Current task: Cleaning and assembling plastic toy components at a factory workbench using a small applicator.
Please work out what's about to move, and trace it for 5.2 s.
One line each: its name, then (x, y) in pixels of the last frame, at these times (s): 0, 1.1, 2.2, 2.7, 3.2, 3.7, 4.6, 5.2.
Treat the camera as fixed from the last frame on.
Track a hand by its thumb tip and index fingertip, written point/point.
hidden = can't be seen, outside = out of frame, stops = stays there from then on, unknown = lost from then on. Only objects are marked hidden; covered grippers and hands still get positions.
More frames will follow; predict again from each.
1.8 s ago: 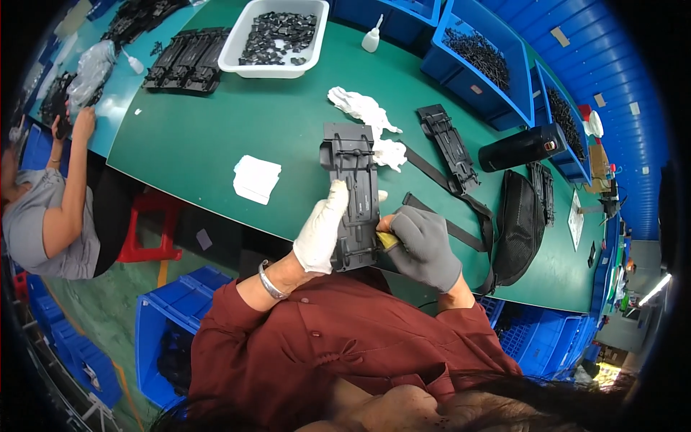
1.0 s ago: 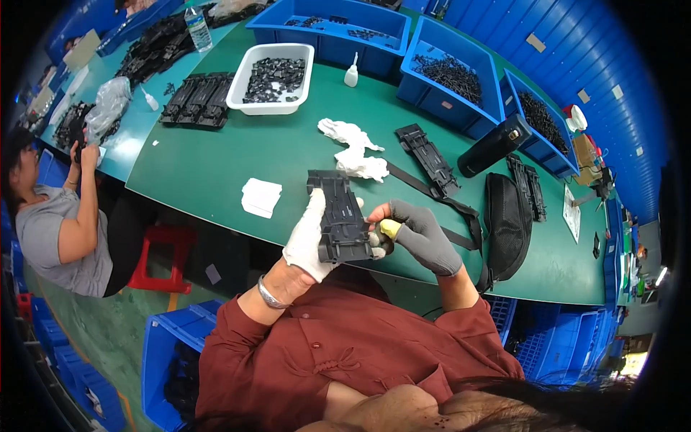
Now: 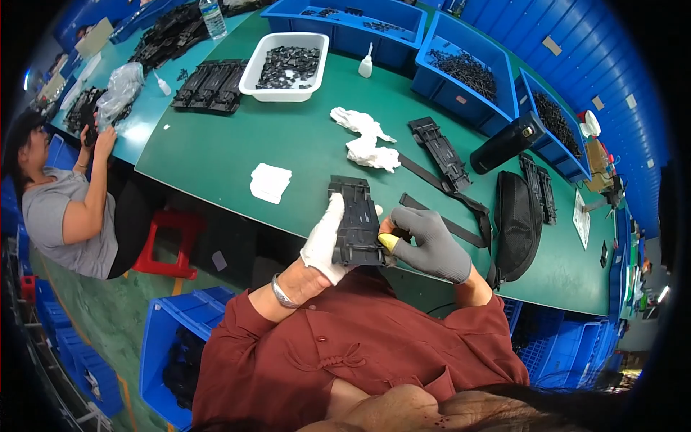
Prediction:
black plastic toy car chassis: (357, 221) (352, 218) (356, 214) (359, 214) (360, 215) (360, 217) (356, 216) (342, 209)
left hand: (332, 194)/(373, 204) (320, 198)/(370, 198) (336, 216)/(373, 198) (342, 217)/(376, 199) (344, 217)/(377, 200) (343, 214)/(376, 200) (336, 211)/(376, 203) (325, 207)/(361, 196)
right hand: (388, 238)/(393, 237) (401, 246)/(389, 234) (402, 251)/(394, 243) (398, 251)/(394, 245) (400, 255)/(394, 245) (399, 255)/(394, 247) (391, 251)/(388, 245) (392, 242)/(388, 225)

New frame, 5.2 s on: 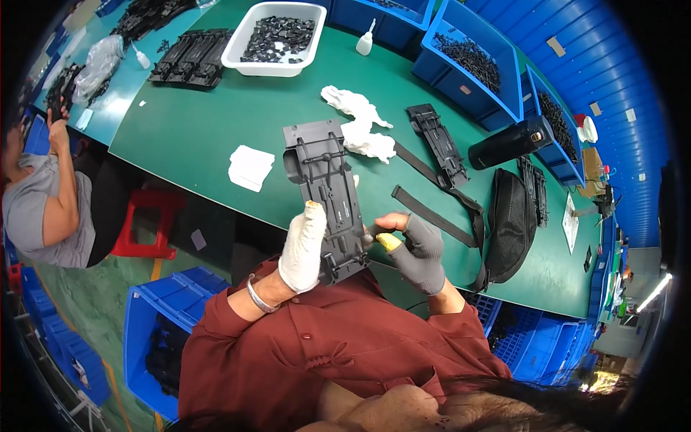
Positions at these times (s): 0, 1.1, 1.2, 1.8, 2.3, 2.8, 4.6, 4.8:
black plastic toy car chassis: (330, 203) (338, 203) (339, 203) (338, 204) (335, 201) (331, 199) (185, 208) (184, 208)
left hand: (312, 203)/(352, 187) (320, 199)/(355, 186) (322, 202)/(356, 187) (322, 206)/(354, 188) (319, 206)/(353, 186) (324, 218)/(343, 188) (165, 220)/(197, 182) (166, 220)/(197, 183)
right hand: (382, 240)/(380, 222) (376, 241)/(374, 239) (376, 242)/(374, 239) (375, 244)/(373, 241) (374, 246)/(371, 236) (374, 242)/(375, 229) (278, 173)/(266, 166) (277, 174)/(266, 168)

